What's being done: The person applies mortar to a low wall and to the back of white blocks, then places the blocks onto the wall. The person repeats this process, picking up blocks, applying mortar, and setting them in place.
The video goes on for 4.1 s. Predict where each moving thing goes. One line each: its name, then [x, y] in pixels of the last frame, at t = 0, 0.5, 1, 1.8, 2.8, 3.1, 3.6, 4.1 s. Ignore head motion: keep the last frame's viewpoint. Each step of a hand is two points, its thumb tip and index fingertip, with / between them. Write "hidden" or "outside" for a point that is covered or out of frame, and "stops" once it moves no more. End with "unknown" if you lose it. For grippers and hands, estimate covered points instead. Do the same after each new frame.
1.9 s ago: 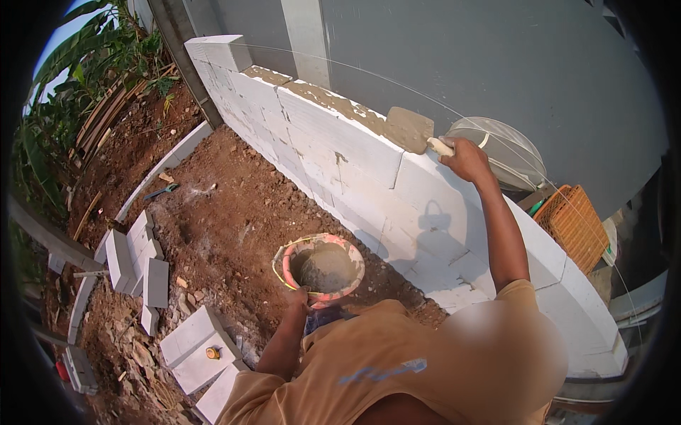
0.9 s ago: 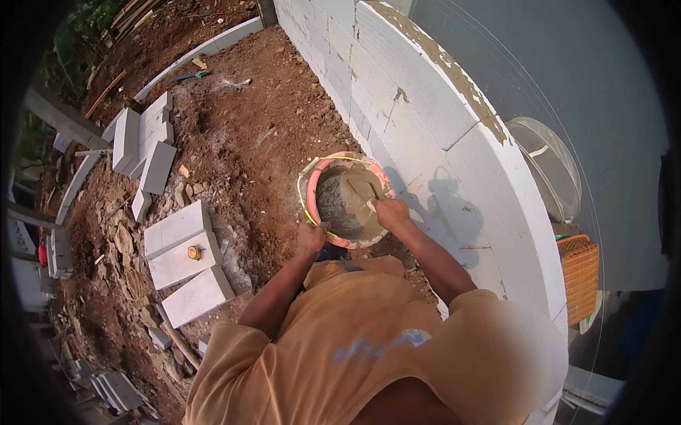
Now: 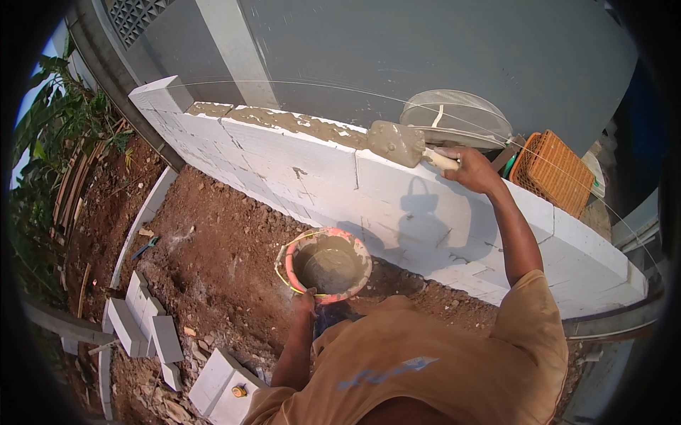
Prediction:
pink mortar bucket: [328, 265] [324, 265] [323, 271] [326, 269] [323, 264] [320, 268] [311, 277] [300, 288]
trowel with pale handle: [408, 148] [422, 137] [339, 223] [366, 218] [464, 146] [420, 139] [429, 160] [313, 290]
left hand: [313, 291]/[313, 295] [312, 291]/[310, 293] [311, 298]/[309, 301] [311, 296]/[311, 300] [309, 290]/[308, 293] [307, 295]/[306, 298] [300, 305]/[299, 308] [299, 314]/[303, 321]
right hand: [444, 176]/[440, 150] [452, 177]/[449, 155] [379, 234]/[368, 221] [413, 242]/[403, 227] [496, 190]/[493, 163] [456, 175]/[450, 148] [467, 206]/[463, 181] [275, 277]/[259, 270]

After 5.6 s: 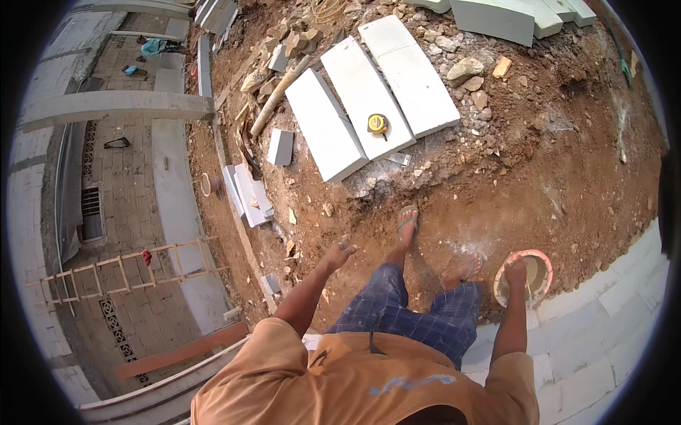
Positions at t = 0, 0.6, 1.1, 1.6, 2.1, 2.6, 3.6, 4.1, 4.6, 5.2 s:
trowel with pale handle: [529, 285] hidden hidden [518, 281] [518, 281] [518, 281] [510, 284] [529, 301] [512, 265] [503, 291]
large white block: [323, 125] [323, 125] [316, 128] [312, 146] [379, 237] [476, 262] [527, 277] [527, 278] [518, 269] [516, 267]
left hand: [356, 254]/[346, 243] [320, 172]/[332, 180] [315, 164]/[326, 170] [301, 198]/[315, 202] [340, 264]/[356, 274] [434, 232]/[436, 246] [512, 251]/[501, 229] [509, 220]/[509, 231] [481, 199]/[503, 207] [487, 200]/[503, 208]
right hand: [512, 275]/[525, 268] [359, 163]/[374, 150] [344, 153]/[362, 149] [333, 181]/[358, 177] [402, 269]/[396, 274] [494, 279]/[478, 282] [504, 300]/[508, 303] [522, 345]/[536, 335] [514, 320]/[524, 301] [483, 333]/[492, 326]

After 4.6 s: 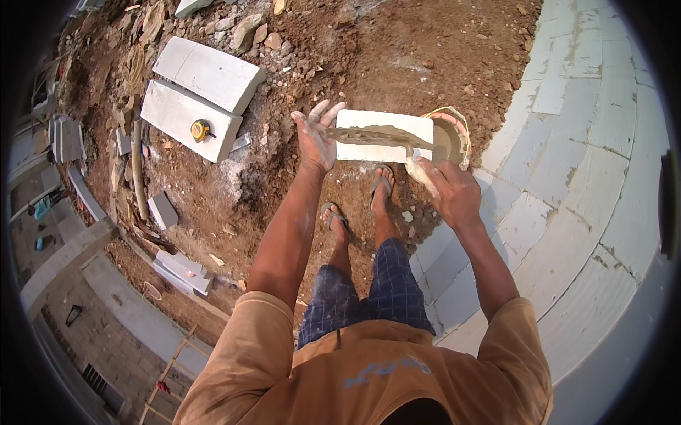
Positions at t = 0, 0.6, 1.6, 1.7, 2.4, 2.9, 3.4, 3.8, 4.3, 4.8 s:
trowel with pale handle: [392, 142] [413, 174] [460, 166] [445, 174] [432, 166] [432, 166] [432, 166] hidden hidden hidden
large white block: [383, 137] [379, 137] [369, 140] [365, 143] [300, 175] [290, 198] [361, 301] [593, 340] hidden hidden
left hand: [291, 111]/[328, 101] [298, 108]/[329, 102] [315, 114]/[322, 105] [310, 118]/[321, 115] [273, 138]/[288, 134] [235, 164]/[257, 150] [169, 74]/[302, 33] unknown
right hand: [436, 188]/[422, 162] [417, 227]/[424, 213] [466, 179]/[474, 179] [455, 181]/[460, 183] [372, 158]/[369, 161] [379, 185]/[382, 182] [493, 316]/[482, 300] [495, 407]/[513, 380] [510, 424]/[513, 407] [573, 411]/[575, 397]

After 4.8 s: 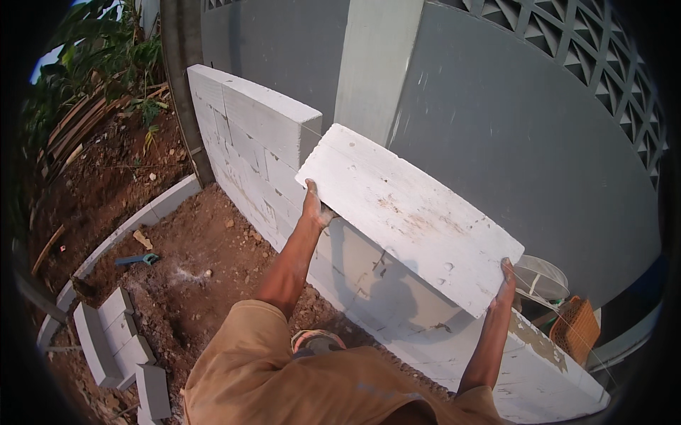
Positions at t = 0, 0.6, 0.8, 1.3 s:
large white block: [410, 216] [406, 196] [404, 197] [400, 204]
left hand: [310, 178]/[330, 176] [317, 171]/[325, 189] [311, 175]/[319, 196] [310, 175]/[315, 197]
right hand: [505, 261]/[499, 253] [495, 262]/[507, 247] [489, 263]/[503, 249] [482, 273]/[494, 255]

